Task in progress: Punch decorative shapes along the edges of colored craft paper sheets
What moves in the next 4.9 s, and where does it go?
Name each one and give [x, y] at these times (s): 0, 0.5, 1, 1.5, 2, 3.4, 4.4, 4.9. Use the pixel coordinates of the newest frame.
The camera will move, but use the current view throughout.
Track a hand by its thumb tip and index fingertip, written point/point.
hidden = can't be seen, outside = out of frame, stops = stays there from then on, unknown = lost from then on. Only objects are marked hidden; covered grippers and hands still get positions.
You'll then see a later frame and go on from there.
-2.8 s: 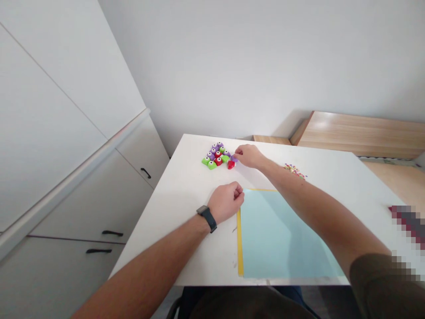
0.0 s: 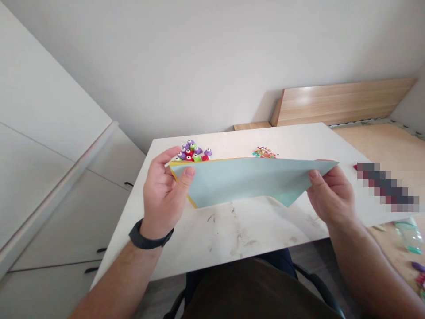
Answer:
stack of craft paper with light blue top sheet: [247, 180] [241, 175] [242, 176] [244, 176] [241, 206] [240, 215] stops
pile of colorful punched paper shapes: [264, 154] [264, 154] [264, 154] [264, 154] [264, 154] [267, 153] [276, 152] [275, 152]
left hand: [194, 170]/[180, 152] [189, 178]/[193, 168] [187, 177]/[190, 167] [189, 178]/[190, 171] [192, 176]/[195, 185] [207, 187]/[206, 195] stops
right hand: [309, 173]/[307, 159] [292, 177]/[287, 164] [297, 177]/[289, 165] [300, 179]/[290, 168] [283, 180]/[289, 190] [252, 168]/[255, 156] [249, 156]/[255, 148] [250, 167]/[255, 153]

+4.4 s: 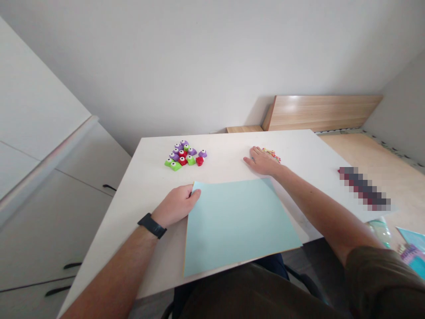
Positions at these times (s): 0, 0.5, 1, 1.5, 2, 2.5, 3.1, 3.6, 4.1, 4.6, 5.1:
right hand: [245, 159]/[250, 152] [246, 170]/[251, 156] [256, 170]/[258, 158] [256, 161]/[259, 152] [274, 157]/[272, 149] [274, 151]/[272, 150] [273, 152]/[273, 149] [290, 139]/[277, 147] [284, 142]/[265, 153] [290, 139]/[277, 152] [286, 138]/[274, 150]

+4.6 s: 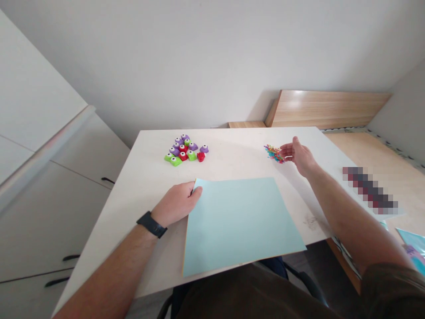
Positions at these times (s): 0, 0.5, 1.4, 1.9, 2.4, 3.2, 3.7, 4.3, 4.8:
right hand: [296, 137]/[282, 149] [293, 135]/[279, 148] [295, 135]/[281, 147] [267, 139]/[265, 148] [276, 138]/[270, 144] [276, 144]/[269, 149] [276, 143]/[270, 151] [281, 145]/[275, 152] [282, 141]/[275, 146]

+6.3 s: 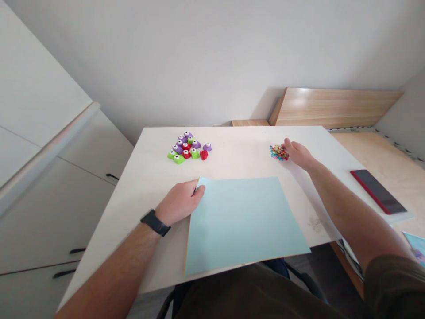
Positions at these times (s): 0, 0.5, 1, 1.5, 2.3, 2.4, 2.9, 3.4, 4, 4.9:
right hand: [286, 139]/[280, 148] [271, 153]/[273, 145] [274, 148]/[275, 145] [277, 146]/[277, 147] [287, 150]/[283, 148] [287, 155]/[285, 149] [286, 153]/[286, 145] [287, 153]/[289, 147] [294, 139]/[291, 140] [310, 133]/[297, 142]

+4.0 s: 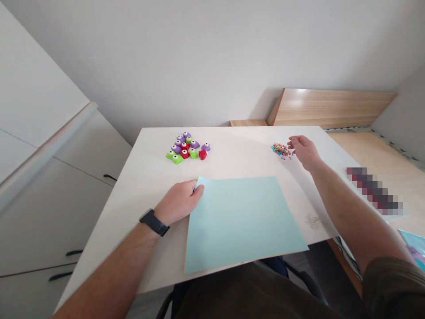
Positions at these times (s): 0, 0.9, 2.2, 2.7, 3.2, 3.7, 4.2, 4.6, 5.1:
right hand: [292, 139]/[290, 140] [308, 134]/[295, 142] [302, 136]/[294, 144] [302, 137]/[292, 145] [299, 137]/[288, 146] [276, 137]/[271, 143] [263, 121]/[250, 134] [252, 127]/[246, 137] [211, 148]/[211, 143]

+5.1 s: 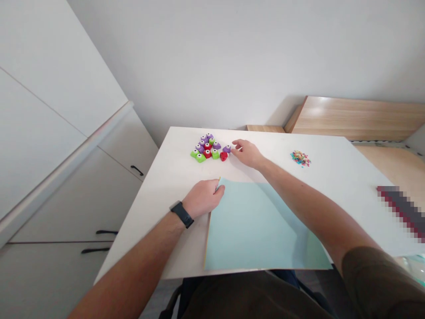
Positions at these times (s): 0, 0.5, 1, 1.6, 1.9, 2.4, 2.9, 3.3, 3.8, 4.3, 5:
stack of craft paper with light blue top sheet: [263, 224] [263, 224] [264, 222] [270, 219] [273, 216] [270, 213] [272, 211] stops
small purple craft punch: [226, 150] [229, 148] [245, 155] [275, 156] [277, 161] [269, 169] [287, 159] [294, 155] [291, 155] stops
left hand: [225, 186]/[218, 196] [225, 185]/[219, 195] [227, 184]/[222, 194] [232, 180]/[227, 191] [237, 179]/[234, 188] [236, 177]/[232, 187] [237, 176]/[230, 187] [237, 177]/[231, 187] [236, 177]/[229, 186] [236, 177]/[229, 184] [231, 176]/[226, 172]
right hand: [232, 150]/[232, 144] [228, 148]/[229, 146] [246, 151]/[245, 150] [278, 153]/[272, 152] [280, 158]/[275, 157] [269, 169]/[264, 166] [289, 157]/[284, 156] [295, 154]/[291, 153] [294, 155]/[290, 153] stops

